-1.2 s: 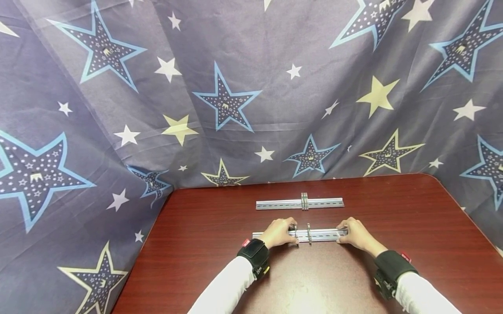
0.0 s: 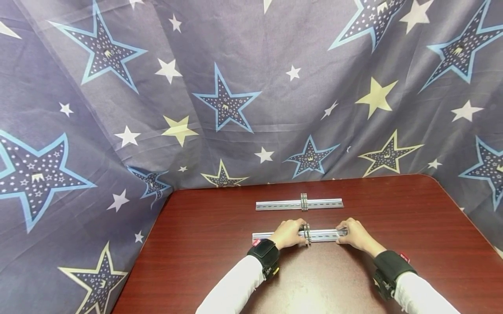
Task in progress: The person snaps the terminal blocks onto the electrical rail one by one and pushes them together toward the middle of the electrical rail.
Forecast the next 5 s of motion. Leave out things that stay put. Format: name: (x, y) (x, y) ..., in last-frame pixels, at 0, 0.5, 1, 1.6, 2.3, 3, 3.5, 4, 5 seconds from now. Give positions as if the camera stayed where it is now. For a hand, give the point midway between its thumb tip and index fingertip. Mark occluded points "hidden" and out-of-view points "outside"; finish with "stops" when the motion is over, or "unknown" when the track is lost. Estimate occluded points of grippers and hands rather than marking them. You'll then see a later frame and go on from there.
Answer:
thin gray-green terminal block: hidden hidden (281, 236) (282, 236) (286, 235) (299, 235) stops
left hand: (297, 232) (290, 228) (279, 229) (274, 231) (278, 233) (290, 232) (294, 232) (280, 231) (256, 240)

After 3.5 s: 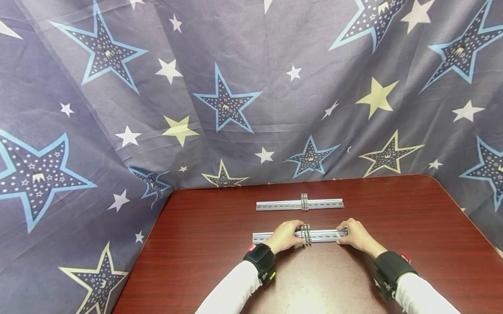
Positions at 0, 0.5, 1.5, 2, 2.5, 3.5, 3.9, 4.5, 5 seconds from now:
silver slotted rail with attached terminal block: (300, 236) (300, 236) (300, 236) (300, 233) (300, 228) (300, 221) stops
thin gray-green terminal block: (306, 235) (306, 235) (306, 235) (306, 230) (305, 225) (305, 218) stops
thin gray-green terminal block: (303, 235) (303, 235) (303, 235) (303, 230) (302, 225) (302, 218) stops
left hand: (294, 232) (280, 232) (256, 240) (257, 235) (257, 231) (258, 223) (258, 222) (258, 221) (259, 214)
right hand: (327, 235) (326, 236) (326, 236) (326, 232) (325, 227) (324, 220) (323, 219) (323, 219) (323, 214)

